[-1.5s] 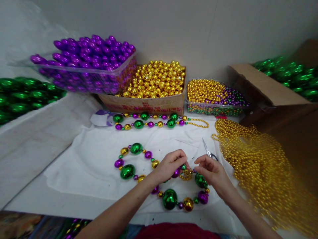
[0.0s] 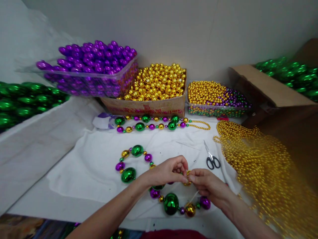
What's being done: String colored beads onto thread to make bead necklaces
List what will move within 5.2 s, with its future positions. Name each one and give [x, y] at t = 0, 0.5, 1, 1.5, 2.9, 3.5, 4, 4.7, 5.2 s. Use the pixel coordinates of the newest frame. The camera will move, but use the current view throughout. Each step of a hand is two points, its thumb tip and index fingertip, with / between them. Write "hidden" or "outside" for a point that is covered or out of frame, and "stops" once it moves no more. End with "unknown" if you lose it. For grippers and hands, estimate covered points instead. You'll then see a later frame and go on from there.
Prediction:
left hand: [189, 183]/[187, 172] [185, 174]/[189, 177] [191, 171]/[197, 172] [189, 171]/[192, 174] [192, 178]/[199, 180] [194, 172]/[193, 176] [195, 178]/[190, 180] [195, 176]/[191, 178] [192, 174]/[192, 177]
right hand: [187, 176]/[189, 181] [193, 174]/[193, 177] [195, 168]/[195, 170] [193, 169]/[191, 171] [194, 178]/[195, 183] [196, 174]/[195, 180] [197, 175]/[197, 179] [199, 174]/[191, 161] [189, 184]/[188, 179]

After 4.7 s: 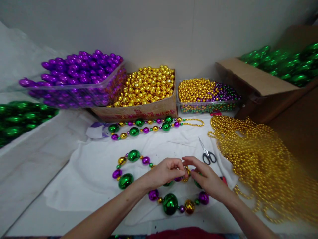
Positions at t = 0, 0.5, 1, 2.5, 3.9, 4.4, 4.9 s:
left hand: [188, 174]/[184, 176] [185, 172]/[186, 175] [178, 171]/[179, 177] [171, 186]/[172, 193] unknown
right hand: [193, 171]/[184, 159] [183, 182]/[183, 178] [190, 171]/[193, 174] [181, 183]/[182, 189] unknown

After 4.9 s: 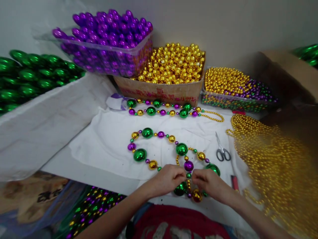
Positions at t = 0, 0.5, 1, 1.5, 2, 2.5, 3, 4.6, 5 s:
green, purple and gold bead necklace: [174, 161] [175, 161] [178, 159] [175, 160] [175, 164] [171, 168] [177, 169] [177, 154] [173, 167]
left hand: [184, 178]/[184, 183] [184, 180]/[184, 187] [196, 176]/[191, 185] [196, 176]/[193, 182] [190, 161]/[190, 166] [175, 145]/[174, 151] [188, 50]/[185, 58] unknown
right hand: [193, 180]/[197, 186] [199, 188]/[202, 195] [216, 158]/[219, 165] [210, 155]/[213, 165] [208, 139]/[211, 147] [200, 142]/[202, 149] unknown

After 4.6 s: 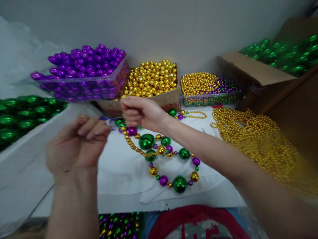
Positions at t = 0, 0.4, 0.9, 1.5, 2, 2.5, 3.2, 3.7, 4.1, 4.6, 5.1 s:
green, purple and gold bead necklace: [161, 153] [163, 166] [169, 162] [169, 161] [169, 161] [161, 162] [171, 157] [166, 165] [167, 164] [167, 169] [167, 167]
right hand: [119, 99]/[128, 106] [156, 134]/[161, 138] [175, 156]/[179, 160] [179, 155]/[182, 163] [178, 165]/[183, 175] [178, 131]/[180, 140] [171, 162]/[175, 170] [162, 127]/[170, 137] [183, 159]/[188, 165] [185, 167]/[190, 174] [183, 164]/[188, 172]

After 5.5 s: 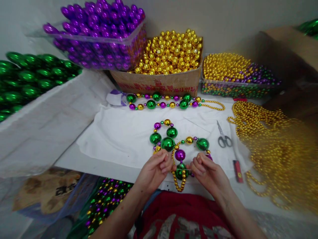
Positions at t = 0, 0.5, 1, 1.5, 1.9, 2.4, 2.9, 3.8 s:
left hand: [169, 156]/[164, 164] [165, 158]/[161, 169] [185, 102]/[181, 108] [186, 140]/[183, 146] [193, 154]/[195, 154] [191, 164]/[192, 170] [183, 180]/[184, 184] [184, 184]/[182, 193]
right hand: [200, 158]/[205, 166] [200, 154]/[205, 162] [189, 106]/[194, 106] [190, 142]/[187, 142] [194, 147]/[194, 148] [199, 162]/[197, 163] [195, 182]/[194, 181] [188, 186]/[196, 191]

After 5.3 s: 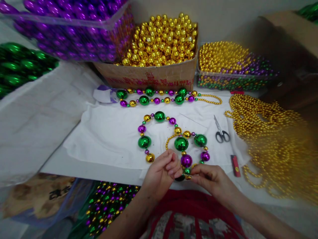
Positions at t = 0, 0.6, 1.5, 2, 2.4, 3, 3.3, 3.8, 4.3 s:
green, purple and gold bead necklace: [174, 145] [170, 147] [168, 159] [176, 171] [165, 174] [169, 170] [168, 170] [167, 168] [166, 168]
left hand: [175, 155]/[173, 161] [169, 156]/[167, 164] [200, 129]/[196, 141] [200, 129]/[192, 140] [204, 158]/[197, 177] [181, 128]/[175, 139] [187, 155]/[182, 172] [171, 126]/[166, 136] [170, 137]/[167, 148]
right hand: [190, 178]/[188, 181] [189, 174]/[183, 177] [198, 152]/[209, 160] [204, 149]/[202, 155] [198, 152]/[193, 155] [191, 151]/[185, 150] [181, 150]/[179, 152] [177, 153]/[180, 150] [180, 155]/[188, 161]

